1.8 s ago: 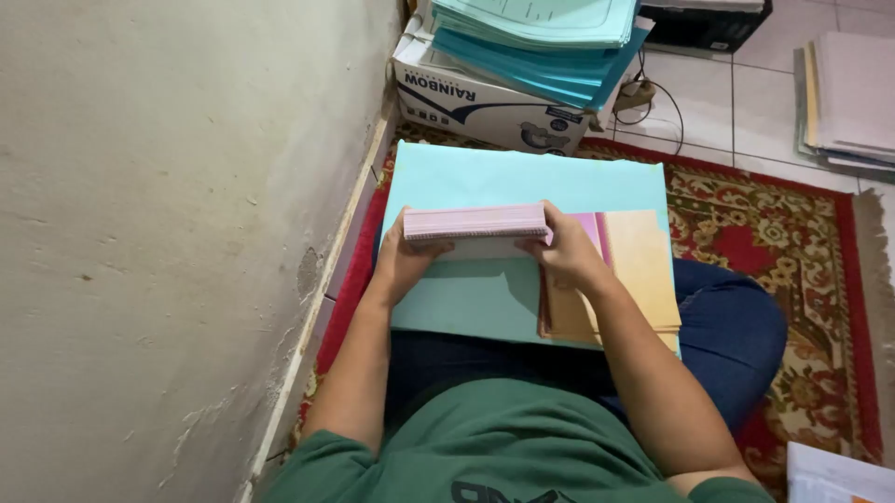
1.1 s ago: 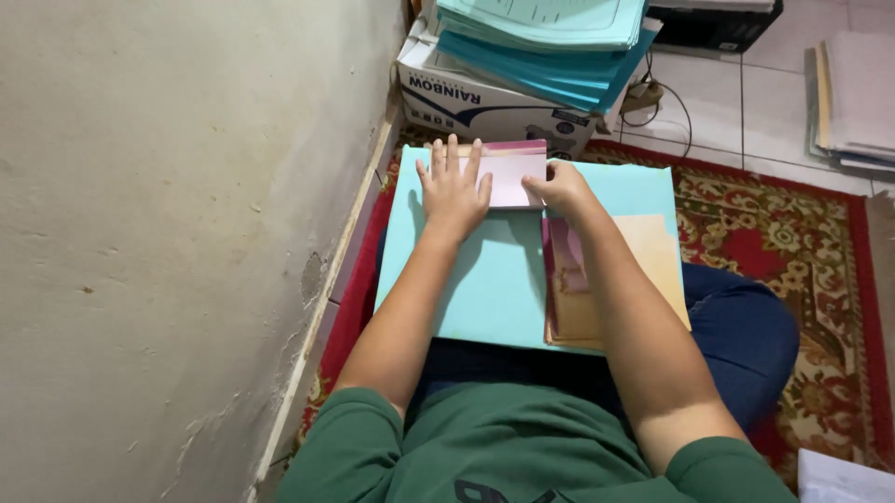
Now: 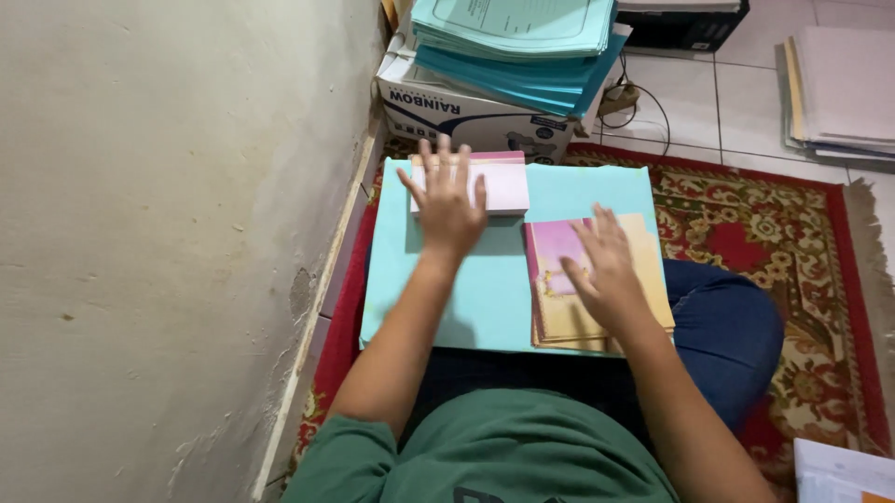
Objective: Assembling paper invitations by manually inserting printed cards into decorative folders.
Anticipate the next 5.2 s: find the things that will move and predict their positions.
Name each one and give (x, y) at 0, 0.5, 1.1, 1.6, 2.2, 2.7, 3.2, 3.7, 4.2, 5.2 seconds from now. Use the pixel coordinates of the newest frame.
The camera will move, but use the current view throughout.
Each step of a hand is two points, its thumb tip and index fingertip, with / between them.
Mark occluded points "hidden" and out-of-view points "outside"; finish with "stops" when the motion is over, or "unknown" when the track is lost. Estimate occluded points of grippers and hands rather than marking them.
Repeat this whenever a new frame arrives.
pink and gold invitation card: (593, 278) (591, 275) (594, 272) (576, 274) (563, 278) stops
left hand: (481, 179)/(466, 150) (593, 315)/(598, 277) (593, 317)/(602, 283) (556, 272)/(557, 234) (579, 286)/(595, 251) (574, 277)/(575, 238) (575, 276)/(573, 237) (577, 277)/(574, 236) (585, 252)/(587, 219) (586, 248)/(584, 216)
right hand: (562, 260)/(570, 224) (639, 304)/(661, 280) (657, 308)/(662, 280) (600, 313)/(592, 290) (613, 319)/(590, 293) (597, 287)/(582, 254) (592, 268)/(580, 235) (588, 259)/(575, 225) (598, 305)/(588, 267) (596, 272)/(588, 235)

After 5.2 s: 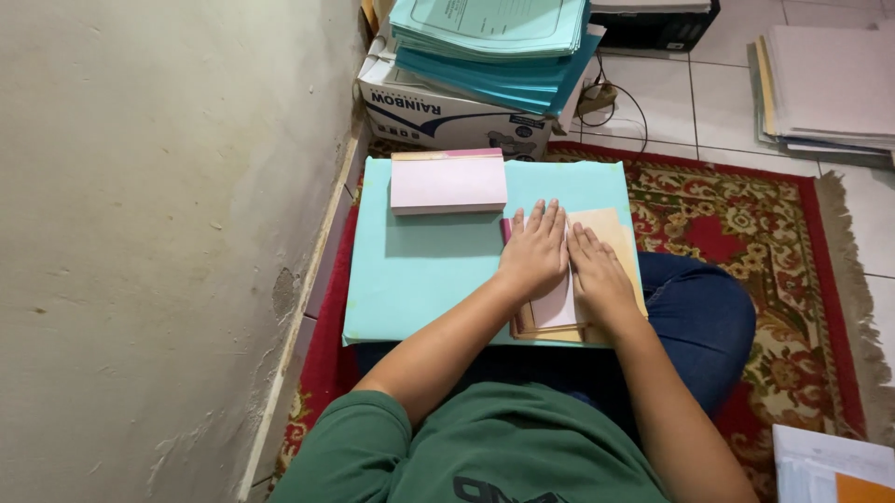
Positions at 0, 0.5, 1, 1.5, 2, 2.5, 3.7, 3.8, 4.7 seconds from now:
pink and gold invitation card: (540, 272) (541, 271) (541, 274) (540, 274) (541, 275) (540, 274) (458, 295) (461, 295) (454, 287)
left hand: (564, 245)/(563, 214) (561, 244)/(561, 213) (562, 242)/(568, 213) (564, 241)/(564, 211) (572, 271)/(576, 238) (572, 259)/(573, 226) (484, 296)/(486, 270) (496, 289)/(502, 272) (573, 292)/(574, 254)
right hand: (576, 268)/(568, 233) (583, 294)/(573, 255) (581, 289)/(572, 251) (579, 283)/(570, 244) (584, 301)/(575, 261) (585, 304)/(576, 261) (586, 301)/(572, 263) (586, 302)/(572, 263) (608, 290)/(640, 269)

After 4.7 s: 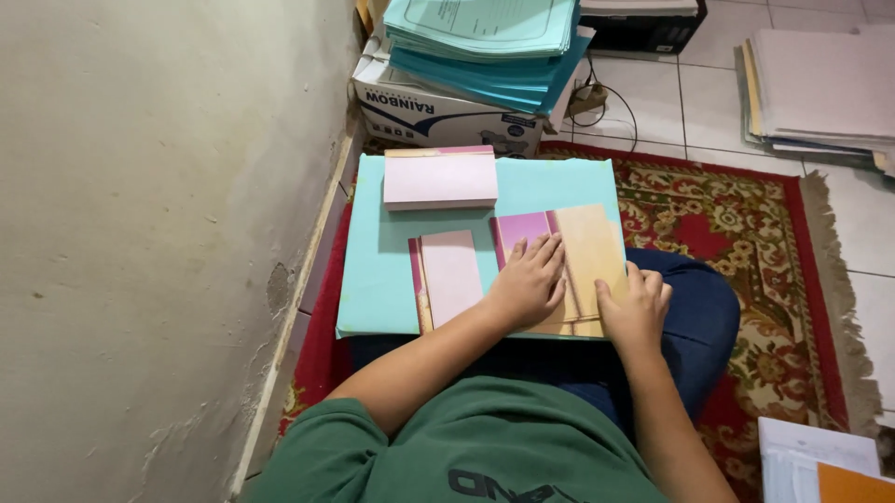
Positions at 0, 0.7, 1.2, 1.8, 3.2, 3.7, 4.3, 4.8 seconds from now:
pink and gold invitation card: (559, 265) (559, 263) (559, 265) (558, 265) (528, 267) stops
left hand: (563, 284)/(564, 247) (560, 283)/(562, 249) (560, 283)/(561, 249) (557, 283)/(560, 252) (549, 263)/(551, 230) (545, 261)/(544, 225) (550, 262)/(549, 224) (557, 244)/(552, 213)
right hand: (597, 284)/(628, 263) (610, 288)/(621, 255) (608, 287)/(613, 259) (612, 281)/(583, 272) (567, 288)/(555, 256) (569, 298)/(558, 264) (567, 282)/(558, 247) (567, 275)/(559, 239)

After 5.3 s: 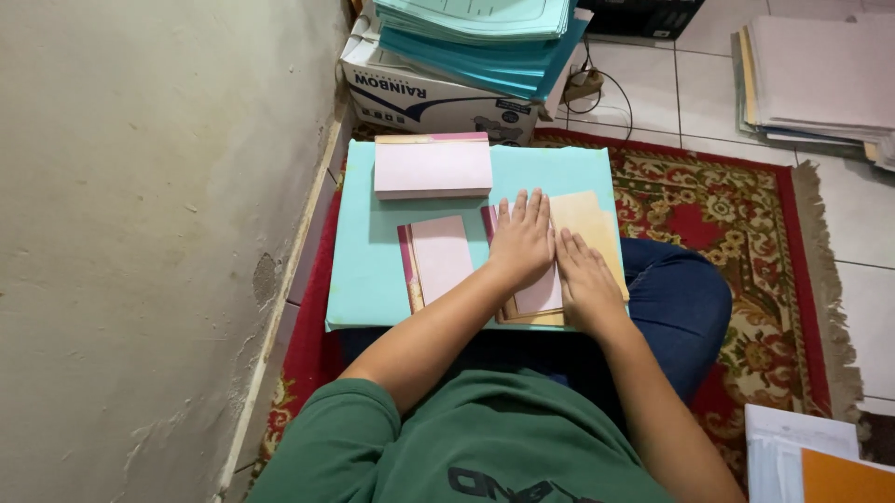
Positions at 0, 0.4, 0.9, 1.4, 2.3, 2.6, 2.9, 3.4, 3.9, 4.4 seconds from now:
pink and gold invitation card: (524, 258) (529, 262) (519, 277) (445, 267) (422, 260) stops
pink and gold invitation card: hidden hidden hidden (549, 255) (554, 254) (555, 253) (553, 253) (531, 255) stops
left hand: (552, 231)/(545, 200) (551, 237)/(554, 207) (538, 333)/(558, 299) (473, 316)/(488, 286) (555, 282)/(562, 243) (555, 282)/(558, 243) (554, 281)/(556, 243) (525, 238)/(514, 203) (535, 258)/(538, 224) (534, 258)/(535, 222)
right hand: (564, 275)/(554, 237) (559, 250)/(557, 220) (590, 240)/(573, 222) (576, 242)/(563, 234) (593, 265)/(616, 247) (603, 264)/(617, 241) (598, 269)/(611, 242) (568, 288)/(551, 263) (560, 272)/(544, 237) (555, 244)/(537, 210)

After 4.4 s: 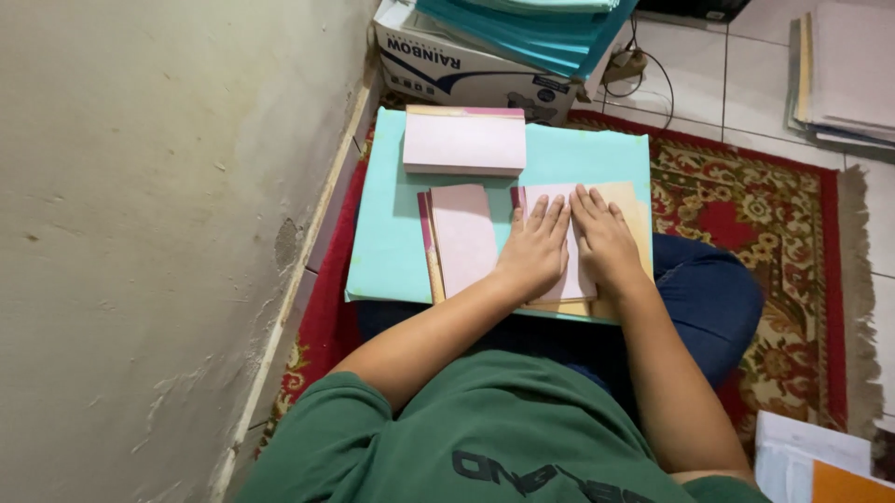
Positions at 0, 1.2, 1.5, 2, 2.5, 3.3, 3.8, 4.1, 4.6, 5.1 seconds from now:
pink and gold invitation card: (552, 243) (553, 245) (553, 248) (554, 244) (542, 259) (457, 246) stops
pink and gold invitation card: hidden hidden hidden hidden hidden (586, 249) (603, 273) (607, 304) (623, 304) (631, 251)
stack of unfolded pink and gold cards: (590, 249) (590, 249) (590, 249) (590, 249) (590, 249) (590, 249) (603, 275) (607, 306) (623, 304) (631, 251)
left hand: (564, 245)/(568, 208) (579, 211)/(578, 178) (580, 234)/(576, 198) (593, 296)/(597, 237) (552, 310)/(582, 289) (561, 260)/(571, 234) (608, 254)/(608, 218) (627, 283)/(642, 255) (578, 261)/(553, 202) (569, 236)/(549, 191)
right hand: (585, 232)/(570, 195) (599, 295)/(590, 255) (584, 234)/(580, 198) (603, 266)/(602, 233) (614, 266)/(621, 233) (604, 269)/(635, 241) (602, 346)/(658, 274) (647, 307)/(663, 292) (665, 309)/(678, 296) (672, 277)/(692, 261)

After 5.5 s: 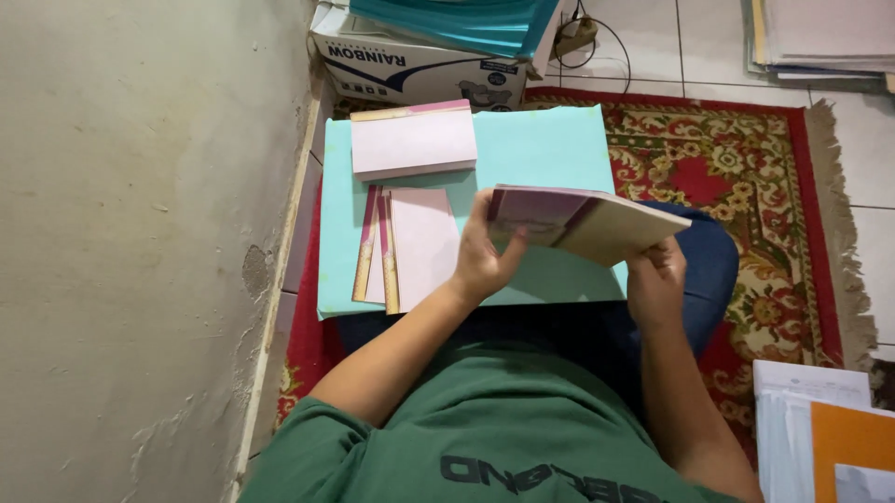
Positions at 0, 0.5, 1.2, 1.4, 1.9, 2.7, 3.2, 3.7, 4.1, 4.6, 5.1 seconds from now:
pink and gold invitation card: (582, 225) (584, 240) (574, 235) (568, 225) (568, 223) (548, 223) (536, 228) stops
left hand: (522, 225)/(513, 199) (523, 209)/(534, 203) (524, 209)/(521, 194) (504, 205)/(503, 196) (564, 242)/(563, 206) (544, 242)/(553, 204) (550, 244)/(554, 204) (546, 240)/(548, 199) (548, 237)/(546, 196) (556, 213)/(557, 176) (555, 202)/(559, 167)
right hand: (627, 244)/(632, 218) (631, 234)/(628, 223) (633, 229)/(618, 224) (620, 236)/(618, 233) (617, 225)/(618, 219) (577, 242)/(557, 225) (570, 231)/(557, 201) (567, 226)/(554, 192) (569, 246)/(558, 209) (570, 241)/(559, 203) (569, 218)/(560, 178)

